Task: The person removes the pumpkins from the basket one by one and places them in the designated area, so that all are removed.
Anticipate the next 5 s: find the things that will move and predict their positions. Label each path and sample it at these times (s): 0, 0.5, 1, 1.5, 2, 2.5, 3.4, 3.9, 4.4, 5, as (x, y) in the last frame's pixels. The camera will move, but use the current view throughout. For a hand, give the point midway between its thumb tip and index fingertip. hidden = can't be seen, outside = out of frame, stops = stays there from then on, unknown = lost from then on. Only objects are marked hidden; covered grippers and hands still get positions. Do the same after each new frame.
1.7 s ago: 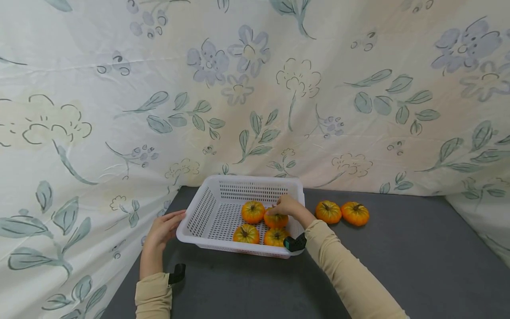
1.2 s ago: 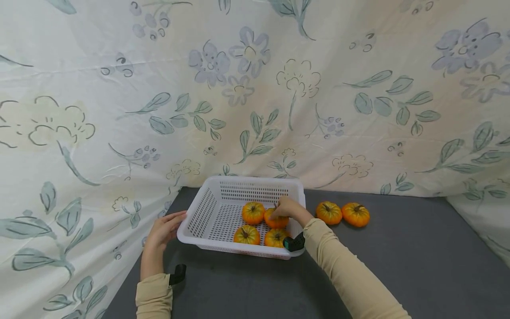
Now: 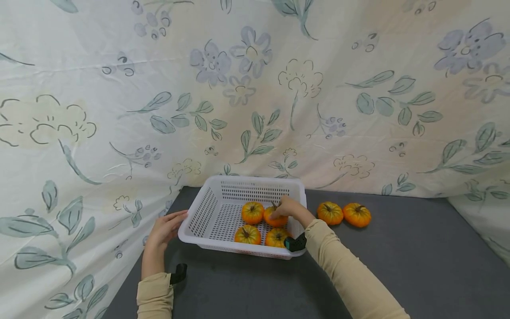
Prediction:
small orange pumpkin: (275, 217) (272, 210) (272, 202) (277, 197) (287, 193) (300, 190) (331, 189) (347, 191) (362, 196) (378, 201)
right hand: (276, 216) (274, 207) (274, 199) (280, 194) (290, 189) (303, 187) (334, 186) (351, 186) unknown

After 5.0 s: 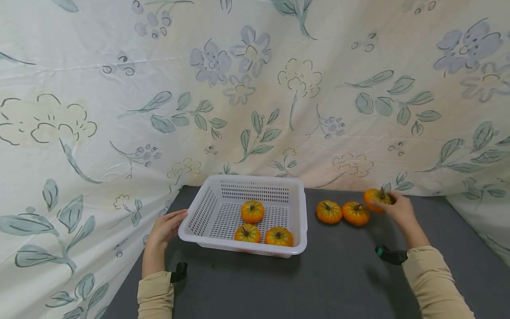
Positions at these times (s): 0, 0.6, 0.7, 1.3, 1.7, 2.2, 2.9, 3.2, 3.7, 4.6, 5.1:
small orange pumpkin: (377, 200) (382, 215) stops
right hand: (387, 197) (391, 210) (391, 211) (389, 206) (380, 193) (357, 177) (319, 176) (309, 178) (297, 183) (276, 211) (275, 227)

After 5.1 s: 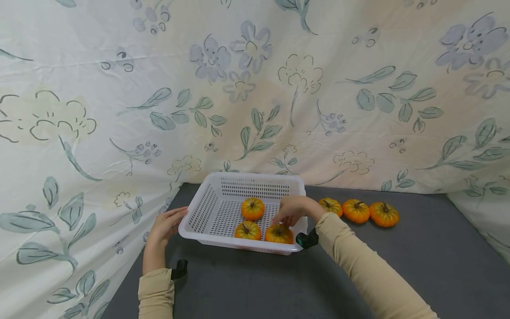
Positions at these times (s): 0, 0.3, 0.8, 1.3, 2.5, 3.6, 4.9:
small orange pumpkin: (279, 235) (279, 235) (275, 235) (273, 235) (271, 235) (274, 212) (333, 186)
right hand: (275, 225) (273, 227) (271, 232) (271, 234) (271, 234) (279, 209) (340, 185)

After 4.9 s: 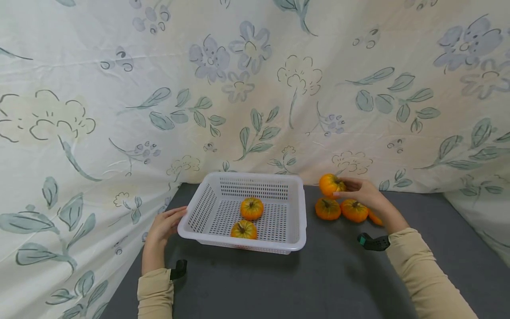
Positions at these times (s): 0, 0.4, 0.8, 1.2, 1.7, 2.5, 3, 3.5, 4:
small orange pumpkin: (331, 186) (352, 184) (375, 189) (397, 193) (408, 205) (410, 211) stops
right hand: (338, 185) (359, 183) unknown

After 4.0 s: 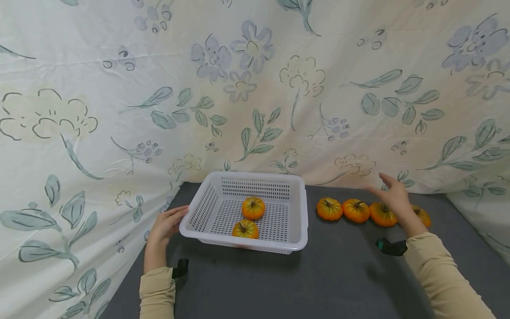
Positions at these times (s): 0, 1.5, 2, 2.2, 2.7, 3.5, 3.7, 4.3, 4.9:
right hand: (377, 178) (309, 170) (295, 172) (289, 173) (277, 178) (259, 195) (257, 200) (255, 204) (255, 209)

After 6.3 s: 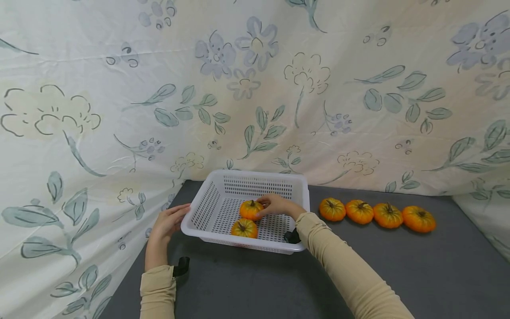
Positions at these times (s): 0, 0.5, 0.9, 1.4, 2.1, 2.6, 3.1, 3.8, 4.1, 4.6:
small orange pumpkin: (252, 210) (251, 207) (253, 201) (254, 195) (263, 188) (279, 189) (298, 188) (323, 199) (329, 209) (332, 221)
right hand: (257, 209) (257, 205) (259, 200) (260, 195) (271, 188) (289, 188) (309, 188) (334, 199) (340, 209) (343, 222)

